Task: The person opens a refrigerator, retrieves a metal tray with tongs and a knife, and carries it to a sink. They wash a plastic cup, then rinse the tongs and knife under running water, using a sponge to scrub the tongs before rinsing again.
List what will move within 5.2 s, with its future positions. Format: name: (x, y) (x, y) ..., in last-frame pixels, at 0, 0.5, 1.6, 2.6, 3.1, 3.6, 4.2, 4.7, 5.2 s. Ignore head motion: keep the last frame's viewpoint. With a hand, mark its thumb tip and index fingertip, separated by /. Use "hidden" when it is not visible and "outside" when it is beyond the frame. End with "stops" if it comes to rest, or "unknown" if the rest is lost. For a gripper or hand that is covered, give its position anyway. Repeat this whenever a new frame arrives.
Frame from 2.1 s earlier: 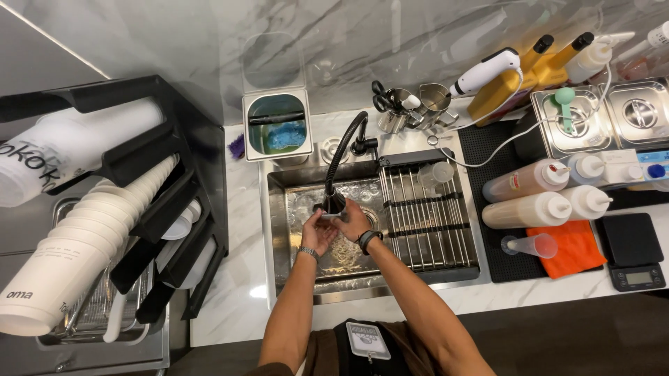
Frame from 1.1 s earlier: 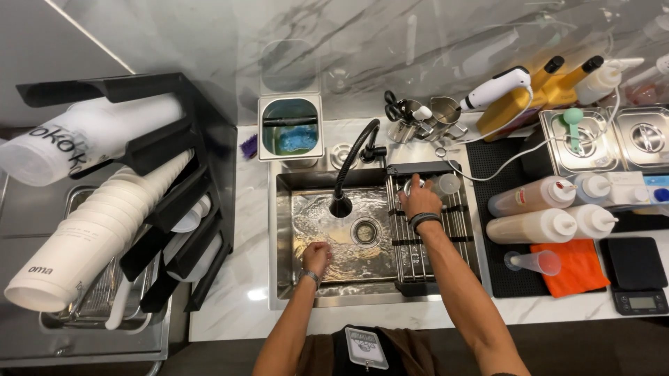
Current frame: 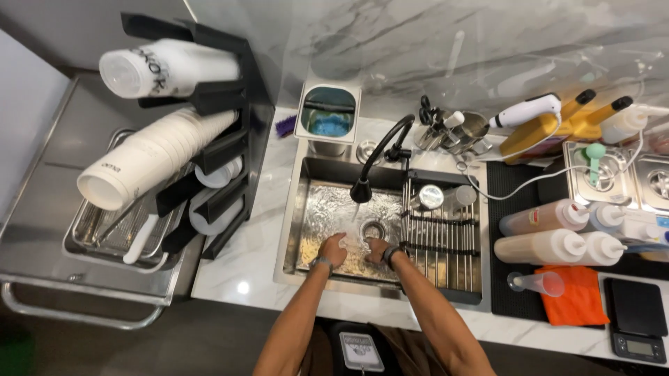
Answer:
metal tongs: (113, 225) (113, 225) (113, 225) (113, 225) (108, 192) (49, 199) (100, 203) (332, 213) (340, 212)
white-handled knife: (145, 231) (145, 231) (145, 231) (145, 231) (145, 231) (52, 238) outside (342, 241) (350, 204)
left hand: (343, 246)/(345, 229) (341, 237)/(342, 227) (276, 255)/(280, 249) (122, 215)/(117, 211) (146, 220)/(142, 215) (104, 220)/(105, 227) (161, 298)/(180, 296) (344, 240)/(337, 248) (345, 238)/(334, 237)
right hand: (362, 247)/(366, 237) (403, 169)/(404, 176) (344, 237)/(339, 233) (297, 254)/(293, 247) (280, 254)/(275, 247) (295, 255)/(291, 249) (348, 224)/(342, 220) (385, 244)/(380, 238) (388, 231)/(383, 227)

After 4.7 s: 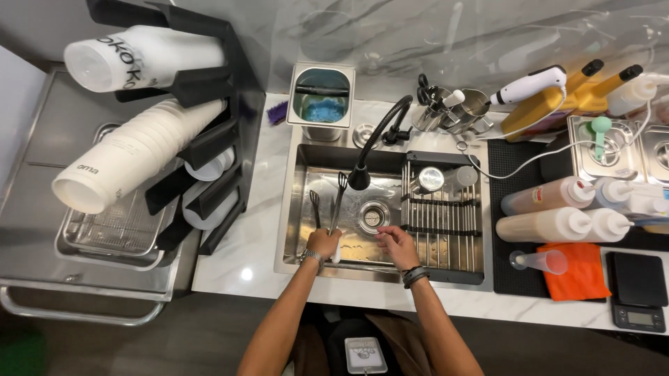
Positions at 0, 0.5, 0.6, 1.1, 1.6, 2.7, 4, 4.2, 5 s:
metal tongs: (327, 209) (337, 206) (337, 204) (328, 205) (332, 209) (326, 211) (334, 223) (339, 224) (339, 222)
white-handled knife: (337, 242) (344, 202) (334, 205) stops
left hand: (341, 235)/(335, 242) (343, 231)/(332, 231) (344, 230)/(332, 229) (329, 244)/(320, 232) (325, 245)/(326, 245) (310, 248)/(312, 252) (309, 252)/(314, 247) (309, 252)/(316, 232) (302, 254)/(313, 231)
right hand: (383, 237)/(377, 232) (386, 224)/(381, 220) (389, 206)/(384, 200) (410, 131)/(412, 131) (370, 196)/(372, 195) (349, 198)/(351, 205) (359, 213)/(362, 218) (357, 209)/(361, 214) (353, 203)/(357, 211)

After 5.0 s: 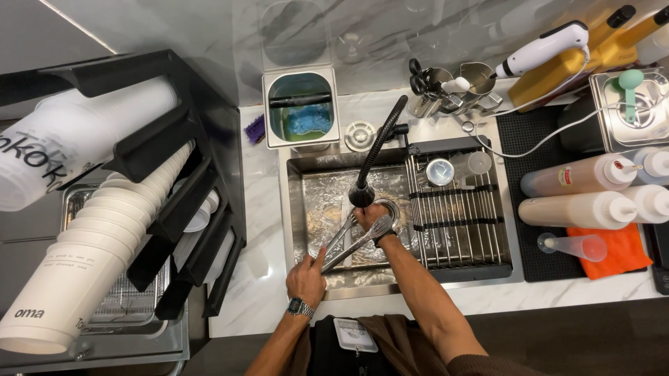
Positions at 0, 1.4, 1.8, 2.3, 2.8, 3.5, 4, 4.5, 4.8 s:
right hand: (359, 208)/(365, 216) (367, 205)/(374, 215) (370, 199)/(368, 205) (370, 207)/(369, 211) (363, 207)/(368, 213) (361, 197)/(368, 210) (358, 203)/(363, 211) stops

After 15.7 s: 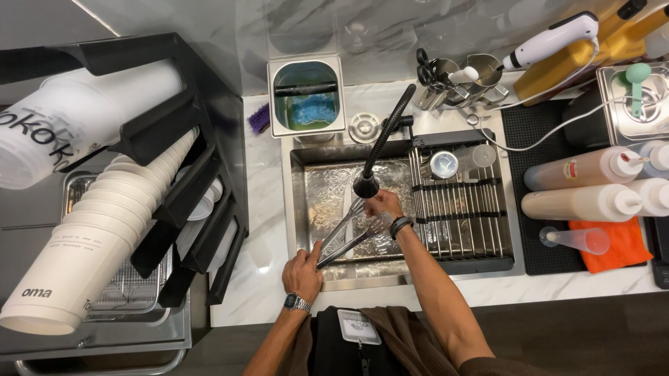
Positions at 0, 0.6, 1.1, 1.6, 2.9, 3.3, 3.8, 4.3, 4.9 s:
left hand: (315, 271)/(319, 243) (315, 270)/(317, 243) (316, 270)/(317, 243) (315, 269)/(318, 242) (315, 270)/(317, 242) (314, 269)/(319, 242) (315, 270)/(320, 243) (320, 270)/(324, 245) (334, 264)/(328, 250)
right hand: (363, 194)/(363, 199) (362, 194)/(366, 203) (365, 196)/(366, 203) (364, 196)/(363, 199) (367, 200)/(366, 198) (371, 202)/(368, 200) (371, 201)/(368, 202) (370, 198)/(368, 202) (382, 203)/(378, 199)

